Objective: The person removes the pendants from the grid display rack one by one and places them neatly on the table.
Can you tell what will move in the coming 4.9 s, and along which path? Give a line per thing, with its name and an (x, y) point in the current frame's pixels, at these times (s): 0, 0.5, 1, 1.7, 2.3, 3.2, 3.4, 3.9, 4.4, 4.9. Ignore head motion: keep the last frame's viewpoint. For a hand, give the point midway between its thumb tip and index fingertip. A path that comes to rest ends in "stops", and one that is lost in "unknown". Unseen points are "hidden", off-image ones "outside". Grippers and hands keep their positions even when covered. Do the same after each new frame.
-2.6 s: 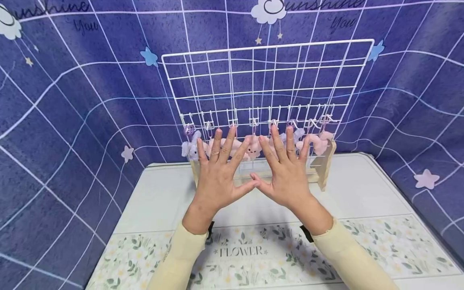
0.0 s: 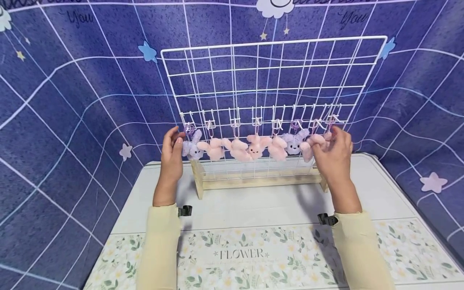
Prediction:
pink plush bunny pendant: (320, 143) (327, 145) (330, 145) (329, 150) (315, 184) (320, 213) stops
left hand: (174, 133) (183, 141) stops
right hand: (319, 136) (327, 136) (336, 134) (333, 139) (308, 171) (315, 200) (315, 202) (313, 199) (314, 158) (304, 145)

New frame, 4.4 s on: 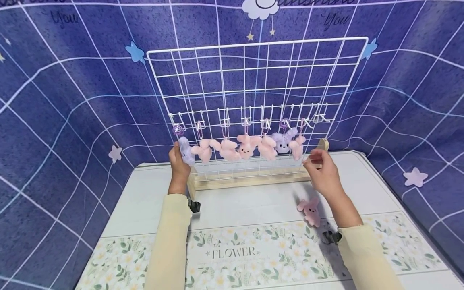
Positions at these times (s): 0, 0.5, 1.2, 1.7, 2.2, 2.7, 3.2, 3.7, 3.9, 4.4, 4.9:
pink plush bunny pendant: (297, 147) (296, 147) (297, 151) (301, 150) (304, 151) (299, 160) (303, 160) (299, 167) (293, 174) (288, 187) (287, 202)
right hand: (303, 156) (293, 144) (301, 141) (308, 139) (311, 141) (306, 151) (310, 151) (302, 158) (294, 162) (285, 174) (282, 186)

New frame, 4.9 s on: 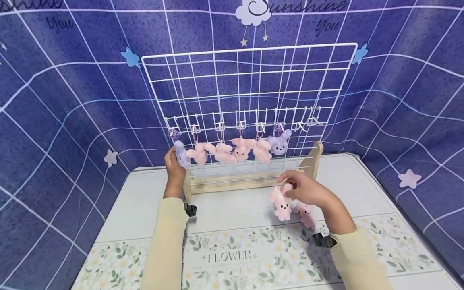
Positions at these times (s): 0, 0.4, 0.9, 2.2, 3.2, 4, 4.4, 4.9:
pink plush bunny pendant: (282, 204) (285, 210) (284, 215) stops
purple plush bunny pendant: (278, 144) (278, 144) (278, 144) (278, 144) (280, 145) (286, 151) (290, 150) (291, 148)
right hand: (277, 189) (280, 197) (281, 202) (276, 159) (277, 151) (280, 150) (283, 144) (282, 143)

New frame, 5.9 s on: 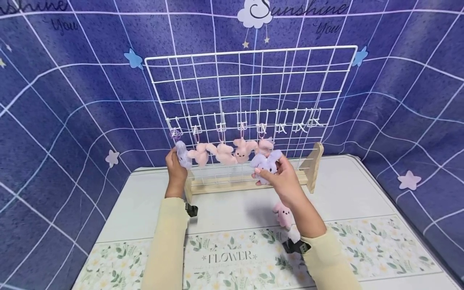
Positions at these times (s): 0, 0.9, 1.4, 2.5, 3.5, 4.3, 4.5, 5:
purple plush bunny pendant: (265, 166) (259, 184) (261, 197) (269, 209) (267, 214) (272, 220) stops
right hand: (256, 164) (250, 177) (251, 185) (256, 202) (260, 204) (266, 210) (266, 209) (257, 175)

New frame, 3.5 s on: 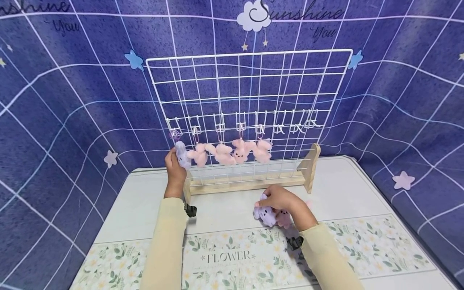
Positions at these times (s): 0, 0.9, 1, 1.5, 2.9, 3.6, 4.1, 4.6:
pink plush bunny pendant: (262, 151) (262, 151) (262, 151) (262, 151) (262, 156) (266, 159) (267, 157) (266, 163)
right hand: (258, 204) (264, 210) (264, 209) (255, 175) (259, 160) (257, 154) (259, 149) (264, 149)

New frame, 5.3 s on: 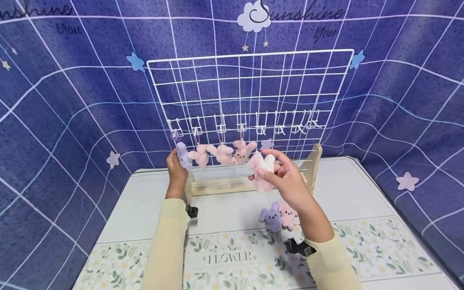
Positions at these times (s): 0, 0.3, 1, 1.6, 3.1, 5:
pink plush bunny pendant: (262, 172) (261, 180) (258, 190) (254, 194) (255, 217) (254, 219)
right hand: (255, 161) (255, 166) (252, 173) (250, 185) (250, 208) (239, 159)

